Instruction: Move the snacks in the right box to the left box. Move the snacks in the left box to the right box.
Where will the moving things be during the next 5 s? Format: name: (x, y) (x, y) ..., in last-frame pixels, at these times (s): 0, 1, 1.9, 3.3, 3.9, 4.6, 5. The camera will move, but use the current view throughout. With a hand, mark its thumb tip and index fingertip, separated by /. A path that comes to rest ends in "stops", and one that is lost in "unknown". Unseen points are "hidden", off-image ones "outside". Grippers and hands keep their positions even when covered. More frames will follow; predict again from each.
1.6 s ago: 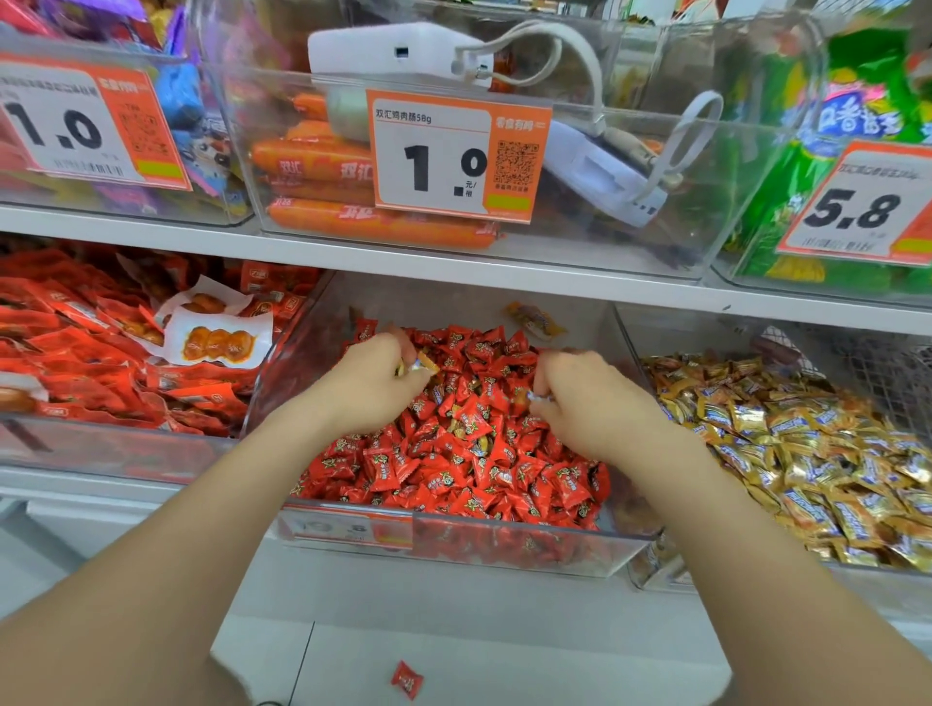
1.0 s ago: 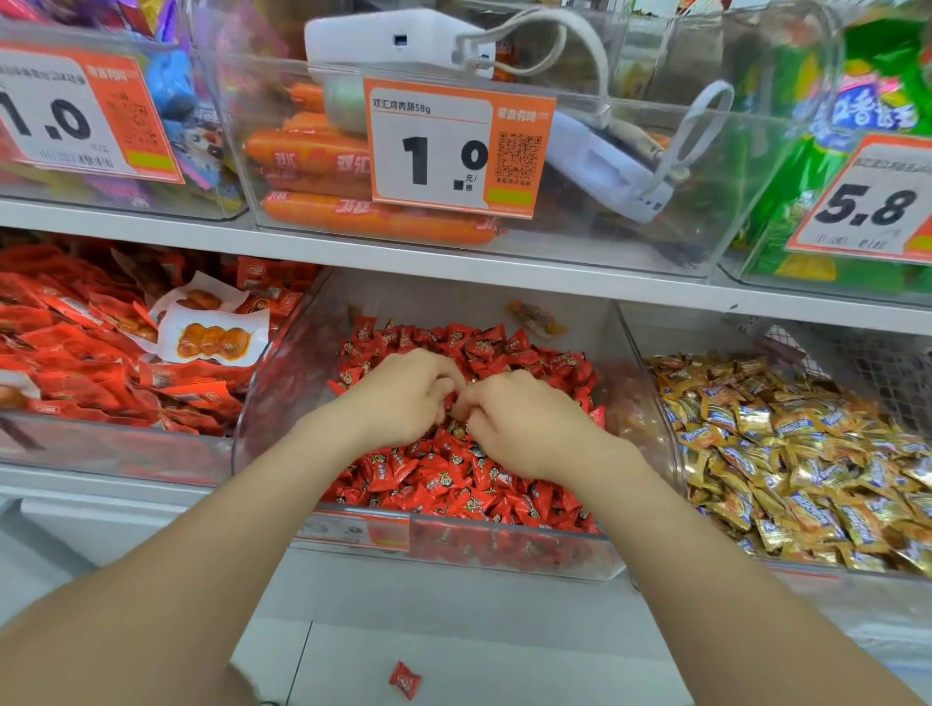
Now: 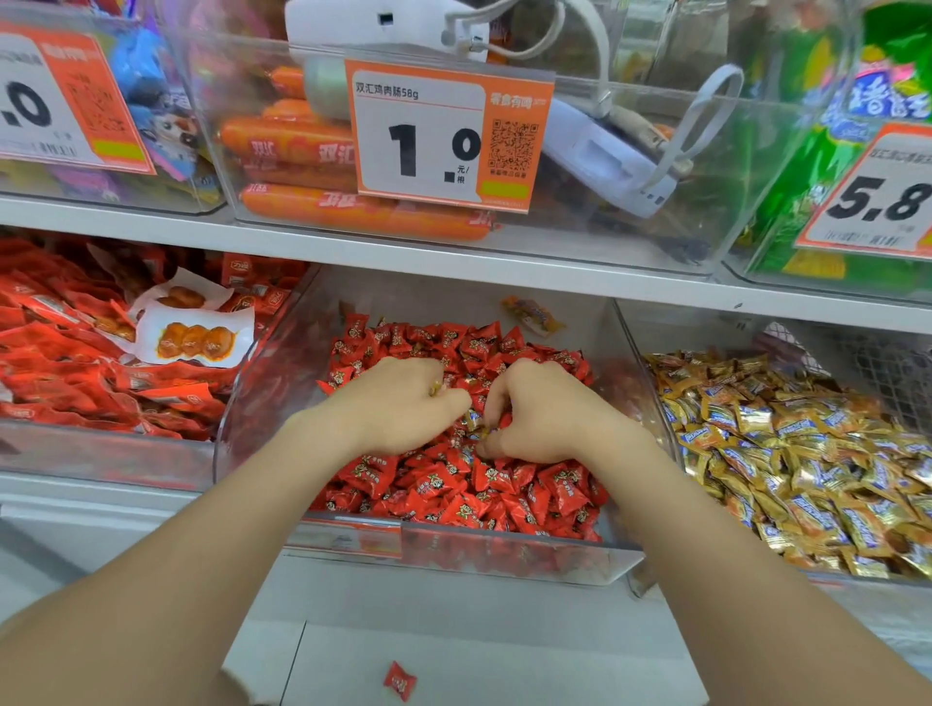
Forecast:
bunch of gold-wrapped candies: (437, 387) hidden hidden (426, 384) (382, 384) (648, 423) hidden
bunch of gold-wrapped candies: (478, 426) (494, 441) (560, 389) (482, 381) (427, 424) (814, 379) hidden
left hand: (460, 392)/(426, 406) (433, 354)/(421, 406) (462, 419)/(473, 386) (422, 386)/(410, 400) (393, 378)/(366, 406) (625, 419)/(631, 457) (788, 410)/(758, 399)
right hand: (475, 445)/(491, 431) (473, 464)/(472, 452) (549, 389)/(562, 411) (447, 385)/(464, 399) (392, 439)/(408, 437) (767, 365)/(768, 365) (847, 385)/(815, 372)

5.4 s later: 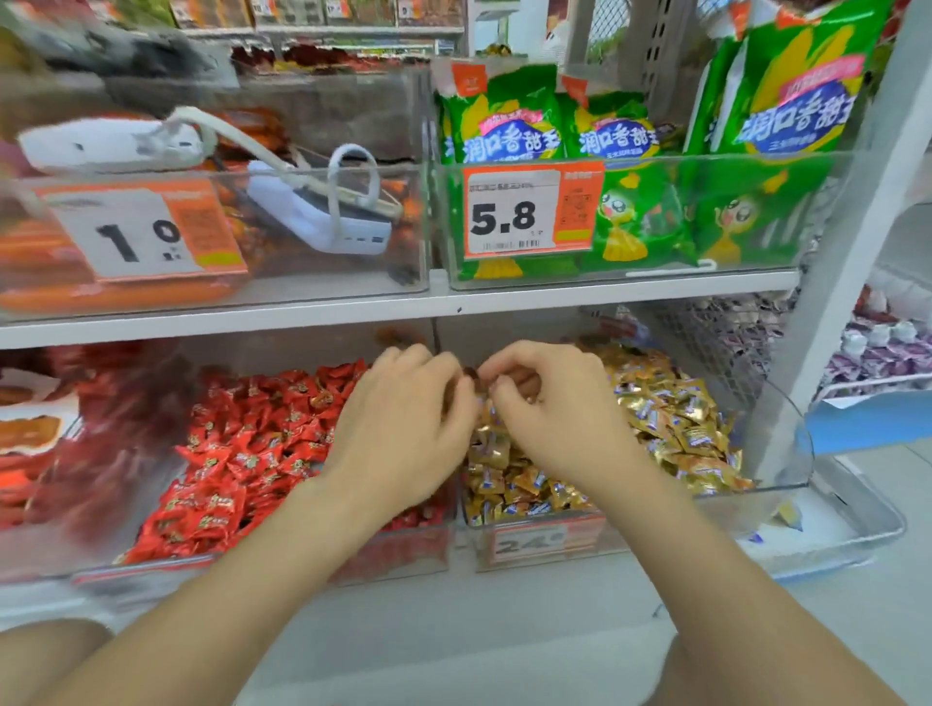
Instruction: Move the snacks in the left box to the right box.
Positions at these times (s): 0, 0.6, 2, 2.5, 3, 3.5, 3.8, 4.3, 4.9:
left hand: (466, 381)/(455, 403) (191, 570)/(192, 520) (232, 520)/(236, 512) (247, 466)/(279, 446) (225, 428)/(251, 421) (263, 453)/(256, 431) (245, 420)/(236, 436) (243, 441)/(251, 434) (249, 410)/(241, 422)
right hand: (503, 383)/(480, 383) (215, 558)/(208, 517) (276, 520)/(306, 501) (316, 444)/(320, 462) (297, 433)/(315, 443) (322, 396)/(317, 386) (306, 399)/(310, 396) (326, 376)/(337, 396) (298, 417)/(293, 434)

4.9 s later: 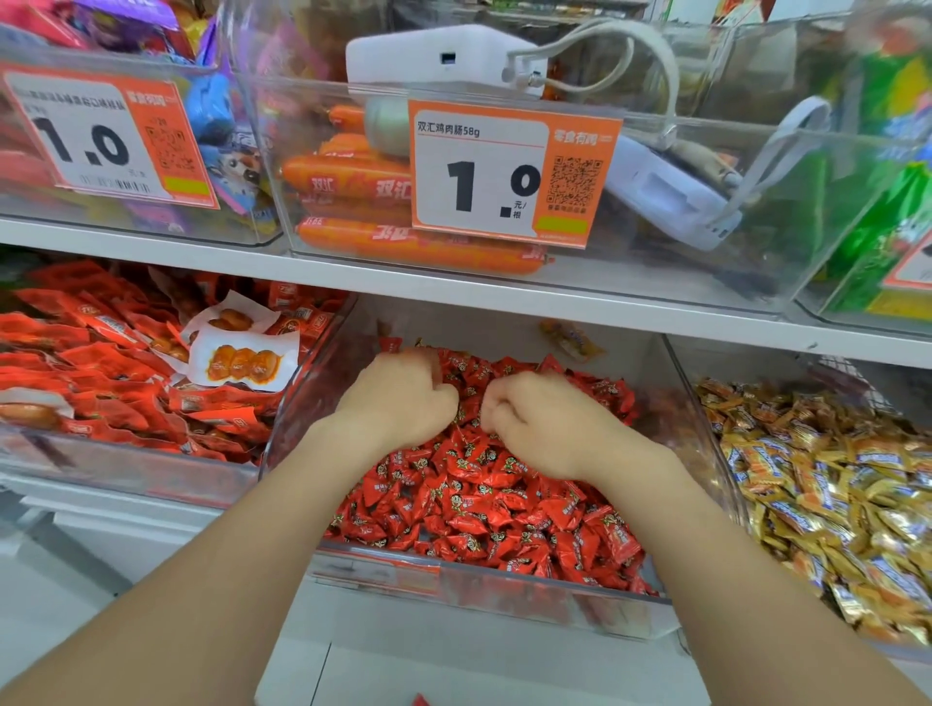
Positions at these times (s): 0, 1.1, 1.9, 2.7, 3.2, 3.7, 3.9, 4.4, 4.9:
bunch of gold-wrapped candies: hidden hidden hidden hidden hidden hidden (498, 403) (468, 444) (542, 411)
gold-wrapped candy: hidden hidden hidden (445, 486) (444, 429) (441, 421) (440, 417) (438, 410) (454, 399)
left hand: (446, 389)/(435, 399) (467, 425)/(432, 432) (470, 462)/(470, 415) (402, 457)/(412, 460) (447, 442)/(433, 429) (441, 429)/(430, 403) (441, 425)/(433, 404) (427, 375)/(431, 380) (502, 396)/(501, 418)
right hand: (501, 410)/(490, 428) (549, 382)/(575, 426) (507, 456)/(503, 447) (548, 434)/(557, 462) (479, 410)/(465, 413) (496, 396)/(495, 384) (472, 417)/(493, 431) (451, 470)/(456, 455) (499, 411)/(506, 401)

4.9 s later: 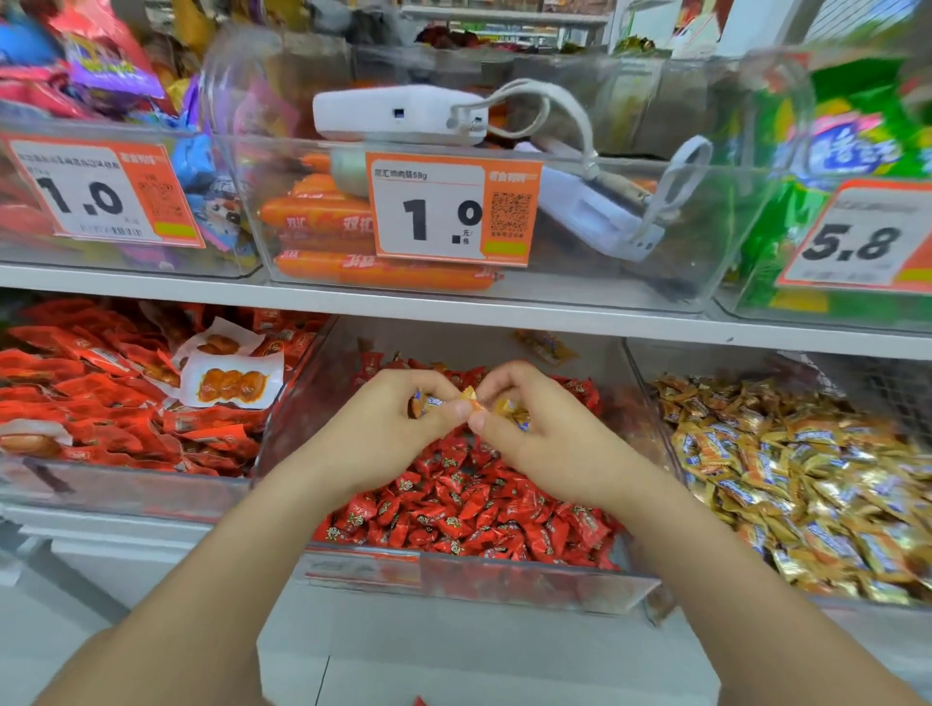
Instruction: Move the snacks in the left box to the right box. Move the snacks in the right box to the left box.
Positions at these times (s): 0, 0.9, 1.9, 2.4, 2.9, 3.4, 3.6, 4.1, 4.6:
handful of red-wrapped candies: hidden hidden hidden (452, 392) (452, 396) (473, 475) hidden hidden hidden
bunch of gold-wrapped candies: hidden hidden hidden hidden hidden (486, 511) (486, 511) (495, 488) hidden
left hand: (469, 399)/(470, 419) (797, 467)/(802, 433) (438, 406)/(411, 366) (451, 453)/(423, 381) (446, 473)/(452, 388) (427, 535)/(441, 429) (423, 450)/(444, 427) (408, 528)/(448, 451) (399, 483)/(432, 454)
right hand: (467, 413)/(474, 404) (816, 436)/(802, 420) (468, 424)/(464, 378) (458, 433)/(477, 375) (462, 455)/(445, 361) (528, 495)/(493, 443) (491, 486)/(494, 447) (488, 498)/(500, 491) (513, 470)/(500, 491)

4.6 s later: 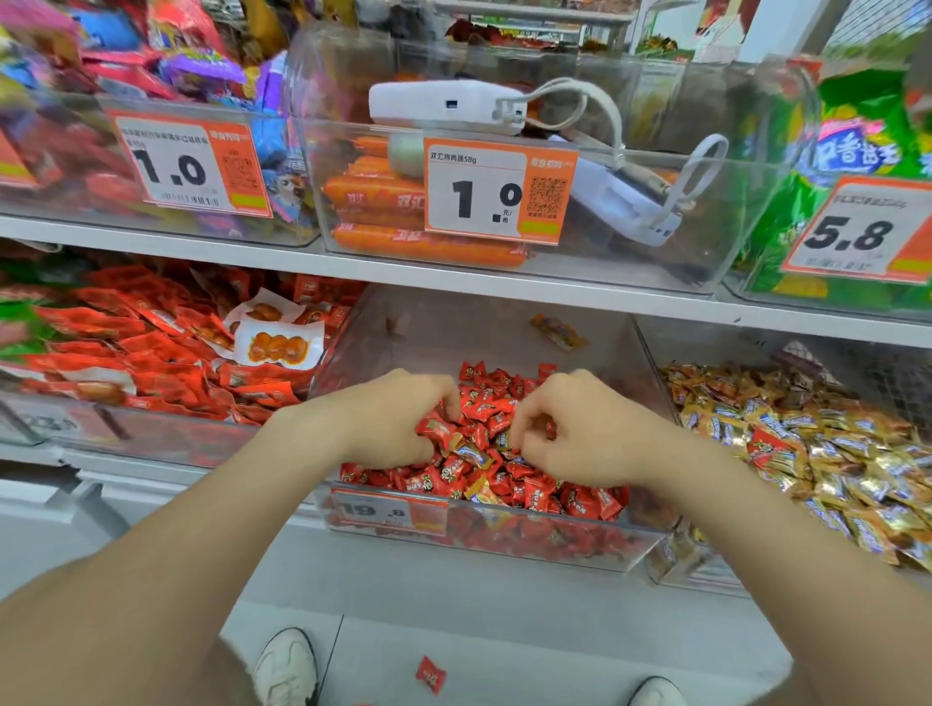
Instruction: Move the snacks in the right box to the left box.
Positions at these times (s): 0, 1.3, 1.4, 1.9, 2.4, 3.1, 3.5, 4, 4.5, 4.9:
bunch of gold-wrapped candies: hidden (539, 422) (539, 428) hidden hidden hidden (514, 425) (535, 410) (611, 392) (802, 387)
gold-wrapped candy: hidden hidden hidden hidden hidden hidden hidden (500, 434) (557, 427) (611, 420)
left hand: (428, 443)/(458, 419) (463, 469)/(483, 442) (470, 465)/(479, 446) (443, 384)/(391, 406) (403, 422)/(421, 416) (450, 358)/(411, 389) (504, 398)/(493, 387) (487, 429)/(460, 408) (512, 435)/(506, 437) (608, 416)/(605, 443)
right hand: (534, 435)/(521, 453) (499, 373)/(554, 426) (503, 393)/(533, 430) (494, 486)/(484, 504) (543, 380)/(539, 402) (480, 443)/(537, 432) (502, 407)/(532, 418) (524, 410)/(541, 419) (570, 388)/(575, 409) (774, 348)/(756, 357)

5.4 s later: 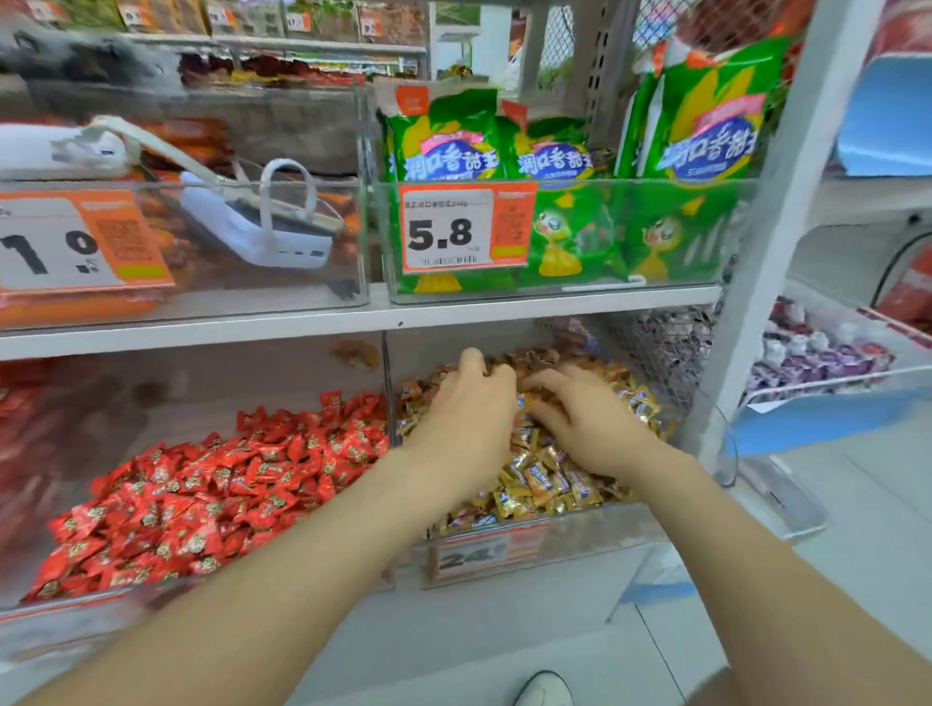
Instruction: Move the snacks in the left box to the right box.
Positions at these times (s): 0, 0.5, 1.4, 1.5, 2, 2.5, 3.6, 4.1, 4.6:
gold-wrapped candy: hidden hidden hidden hidden hidden (234, 478) (198, 433) (401, 433) hidden
gold-wrapped candy: hidden hidden hidden hidden hidden hidden (247, 466) (508, 408) hidden
left hand: (506, 413)/(502, 405) (467, 393)/(466, 390) (312, 422)/(318, 430) (344, 404)/(344, 399) (364, 463)/(383, 440) (258, 459)/(245, 456) (210, 432)/(229, 416) (422, 438)/(446, 436) (392, 400)/(405, 391)
right hand: (533, 403)/(523, 386) (482, 440)/(500, 433) (409, 382)/(415, 406) (416, 395)/(420, 418) (407, 393)/(398, 407) (333, 408)/(309, 406) (244, 443)/(249, 430) (512, 411)/(501, 390) (520, 396)/(489, 392)

